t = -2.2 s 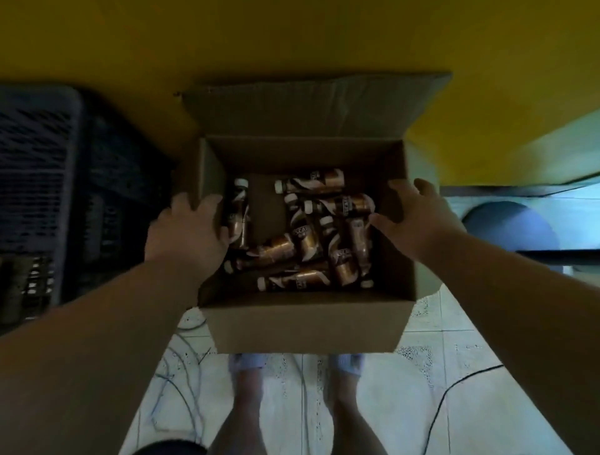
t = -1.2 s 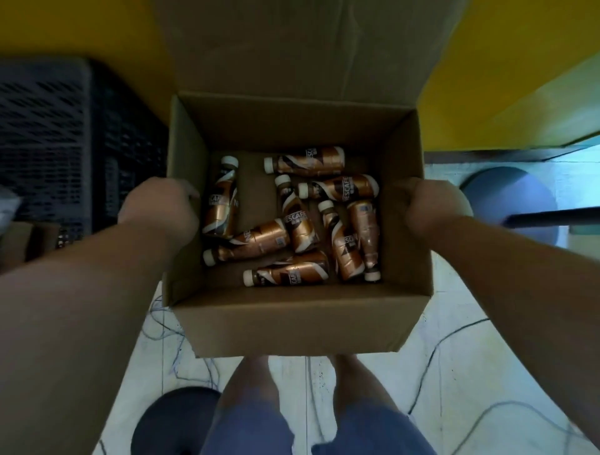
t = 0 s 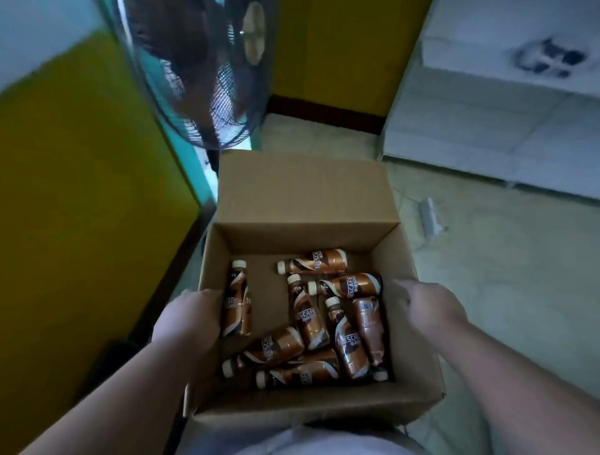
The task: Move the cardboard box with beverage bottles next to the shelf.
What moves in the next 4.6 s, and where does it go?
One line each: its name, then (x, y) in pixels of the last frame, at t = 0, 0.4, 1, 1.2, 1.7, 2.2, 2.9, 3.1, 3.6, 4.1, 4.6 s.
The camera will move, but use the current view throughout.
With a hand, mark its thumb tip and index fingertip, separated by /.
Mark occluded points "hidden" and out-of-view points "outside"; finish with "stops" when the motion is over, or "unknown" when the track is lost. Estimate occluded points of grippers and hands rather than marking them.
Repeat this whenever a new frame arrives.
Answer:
open cardboard box: (309, 310) (418, 280) (526, 241) (553, 242) outside outside outside outside outside outside outside
left hand: (210, 311)/(223, 300) (357, 222)/(368, 215) (500, 154)/(521, 154) (544, 154)/(562, 158) outside outside outside outside outside outside outside
right hand: (403, 299)/(394, 275) (539, 299)/(532, 290) outside outside outside outside outside outside outside outside outside

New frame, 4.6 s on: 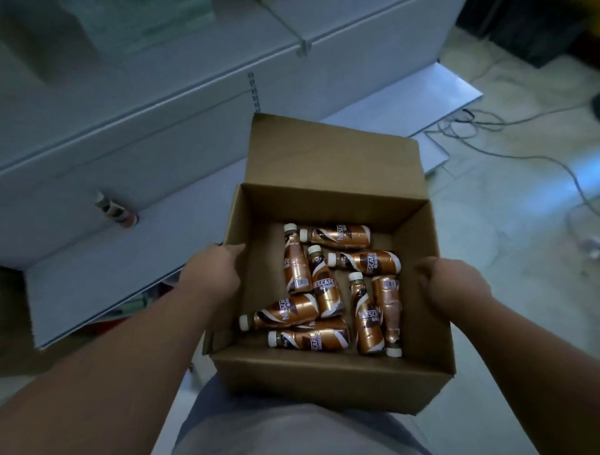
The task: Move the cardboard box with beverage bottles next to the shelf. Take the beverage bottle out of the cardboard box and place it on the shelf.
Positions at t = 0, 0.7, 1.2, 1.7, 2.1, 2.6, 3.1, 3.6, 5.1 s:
open cardboard box: (333, 277) (334, 316) (319, 317) stops
brown Nescafe bottle: (295, 259) (295, 259) (295, 259) (295, 259) (299, 305) (298, 302) (236, 289) (123, 256) (129, 204)
brown Nescafe bottle: (366, 262) (366, 262) (366, 262) (366, 262) (321, 317) (317, 310) (277, 280) (175, 244) (144, 199)
left hand: (224, 269)/(241, 237) (283, 288)/(293, 278) (278, 292)/(286, 285) (280, 304)/(284, 294) (304, 300)/(293, 292) (310, 302)/(311, 293) (259, 279)/(258, 276) (128, 235)/(129, 229) (124, 197)/(130, 185)
right hand: (423, 274)/(418, 259) (373, 336)/(374, 324) (354, 349)/(356, 343) (324, 339)/(329, 330) (331, 325)/(336, 316) (329, 319)/(338, 307) (275, 279)/(285, 277) (146, 231)/(161, 230) (139, 189)/(138, 177)

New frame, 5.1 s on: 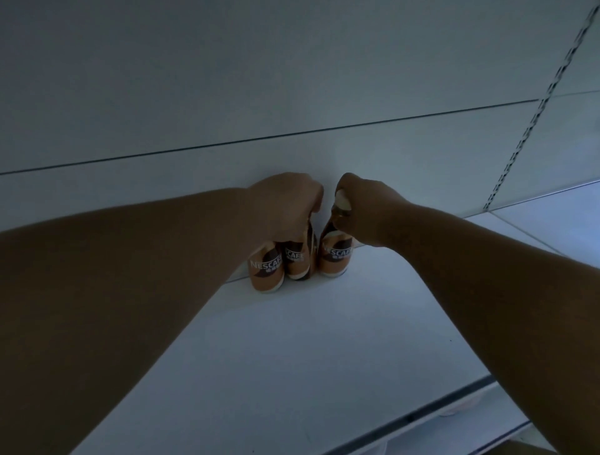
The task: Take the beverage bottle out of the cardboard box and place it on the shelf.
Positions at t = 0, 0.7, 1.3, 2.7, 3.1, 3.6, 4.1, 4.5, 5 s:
brown Nescafe bottle: (297, 242) (295, 229) stops
brown Nescafe bottle: (336, 236) (351, 226) stops
brown Nescafe bottle: outside outside outside outside outside (384, 251) (373, 220) (367, 224) (366, 211)
brown Nescafe bottle: outside outside outside outside outside (451, 276) (404, 219) (395, 213) (407, 197)
left hand: (302, 223)/(317, 206) (399, 288)/(413, 270) outside outside outside (422, 230)/(399, 218) (382, 199)/(378, 180) (375, 205)/(374, 179) (479, 244)/(478, 216)
right hand: (336, 214)/(338, 193) (478, 270)/(482, 220) outside outside outside (439, 226)/(445, 237) (396, 208)/(412, 203) (383, 196)/(397, 193) (544, 210)/(560, 162)

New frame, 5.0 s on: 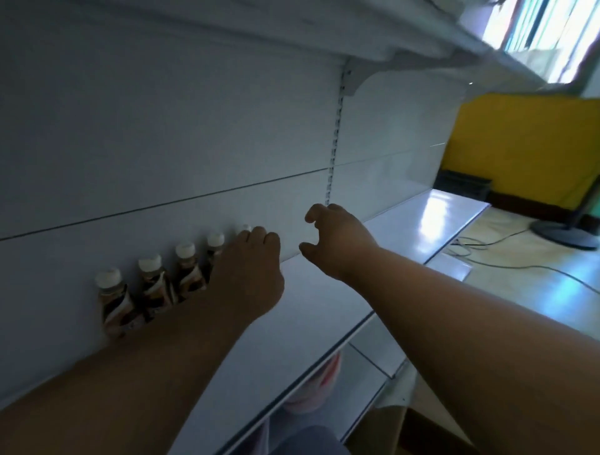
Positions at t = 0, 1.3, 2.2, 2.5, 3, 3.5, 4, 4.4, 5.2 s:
brown Nescafe bottle: hidden outside outside outside (467, 413) (325, 279) (280, 251) (274, 250) (268, 241)
brown Nescafe bottle: hidden outside outside outside (558, 435) (384, 274) (314, 246) (293, 245) (287, 230)
left hand: (277, 271)/(273, 254) outside outside outside (495, 382)/(480, 390) (347, 262)/(344, 264) (301, 233)/(286, 225) (279, 235)/(278, 223) (324, 260)/(320, 245)
right hand: (301, 245)/(308, 216) outside outside outside (525, 401)/(532, 399) (368, 243)/(375, 253) (299, 230)/(311, 234) (285, 238)/(295, 233) (340, 238)/(340, 217)

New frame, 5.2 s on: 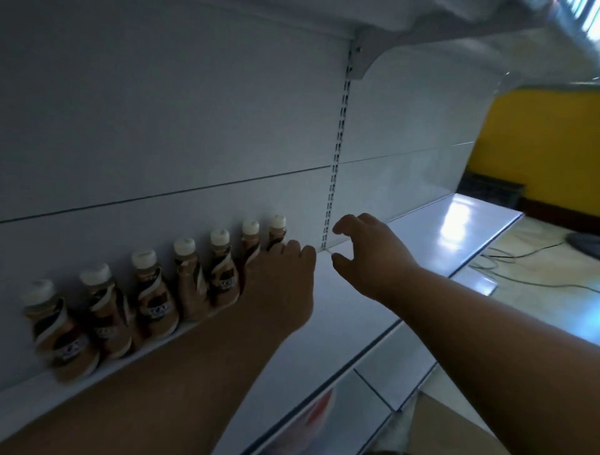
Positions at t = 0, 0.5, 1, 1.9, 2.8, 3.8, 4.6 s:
brown Nescafe bottle: outside outside outside outside outside (327, 270) (303, 245)
brown Nescafe bottle: outside outside outside outside outside (385, 278) (321, 235)
left hand: (311, 281)/(308, 261) outside outside outside outside (346, 264)/(329, 248) (307, 220)/(308, 214)
right hand: (332, 254)/(334, 227) outside/(562, 439) outside outside outside (363, 250)/(379, 251) (318, 219)/(325, 220)

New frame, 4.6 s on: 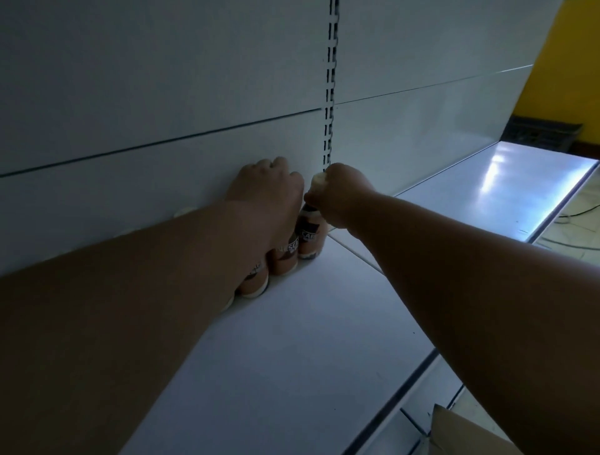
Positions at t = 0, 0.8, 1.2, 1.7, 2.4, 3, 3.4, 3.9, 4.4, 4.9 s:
brown Nescafe bottle: outside outside outside outside (8, 363) (7, 362) (6, 359) (17, 360) stops
brown Nescafe bottle: (80, 332) (80, 332) (80, 332) (80, 332) (80, 332) (80, 332) (80, 332) (80, 332) (80, 332) (83, 318)
brown Nescafe bottle: (285, 239) (260, 223) stops
brown Nescafe bottle: (312, 220) (280, 220) stops
left hand: (287, 200)/(288, 190) (155, 295)/(136, 261) outside outside outside outside outside outside outside (22, 287)/(9, 272)
right hand: (307, 196)/(319, 196) (207, 228)/(215, 173) outside outside outside outside outside outside (41, 281)/(51, 248) (89, 263)/(81, 231)

